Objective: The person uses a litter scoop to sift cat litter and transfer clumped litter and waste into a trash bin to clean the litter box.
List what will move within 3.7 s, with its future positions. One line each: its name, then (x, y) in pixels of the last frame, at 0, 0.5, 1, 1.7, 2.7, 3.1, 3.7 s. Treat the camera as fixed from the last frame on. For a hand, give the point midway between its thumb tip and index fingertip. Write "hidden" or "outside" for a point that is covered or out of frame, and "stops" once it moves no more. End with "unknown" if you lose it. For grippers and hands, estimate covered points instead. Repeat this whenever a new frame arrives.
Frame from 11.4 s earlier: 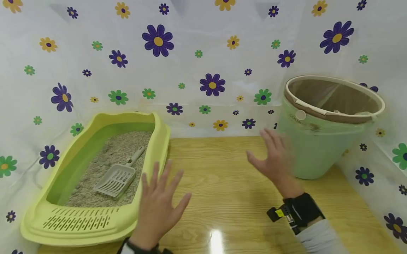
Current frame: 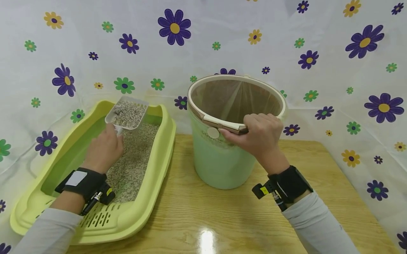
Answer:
gray slotted litter scoop: (125, 116) (123, 106) (122, 106) (121, 118) (124, 96) (214, 69) (190, 62)
left hand: (117, 134) (116, 127) (115, 125) (110, 134) (114, 114) (188, 83) (163, 77)

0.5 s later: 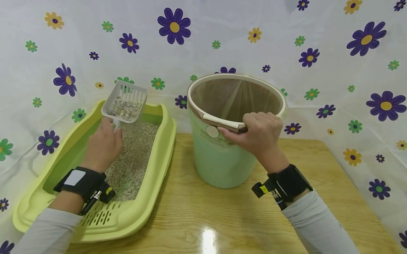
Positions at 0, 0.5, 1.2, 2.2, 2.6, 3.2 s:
gray slotted litter scoop: (123, 106) (122, 106) (121, 118) (124, 95) (213, 68) (190, 61)
left hand: (116, 126) (115, 125) (110, 133) (114, 113) (187, 82) (162, 76)

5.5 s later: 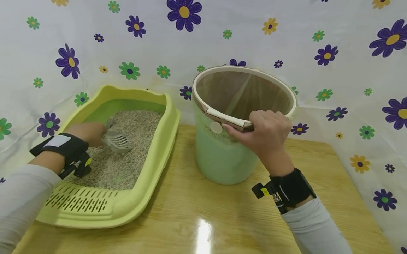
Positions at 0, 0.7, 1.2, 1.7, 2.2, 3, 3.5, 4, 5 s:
light green trash bin: (237, 125) (239, 126) (240, 127) (242, 131) stops
gray slotted litter scoop: (115, 140) (144, 130) (146, 122) (129, 117) (125, 106) (125, 88) (124, 113) (108, 119) (114, 90)
left hand: (105, 139) (139, 135) (137, 127) (120, 126) (117, 122) (114, 110) (113, 127) (96, 127) (104, 106)

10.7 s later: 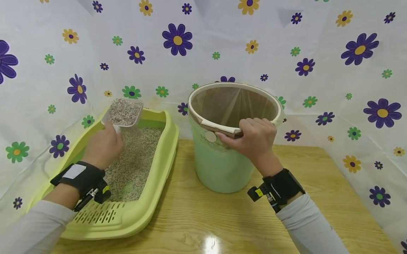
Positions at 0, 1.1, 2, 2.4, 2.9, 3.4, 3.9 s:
gray slotted litter scoop: (122, 116) (116, 104) (105, 122) (108, 122) (105, 125) (104, 127) (107, 120)
left hand: (115, 130) (108, 127) (95, 137) (98, 138) (103, 144) (96, 141) (101, 138)

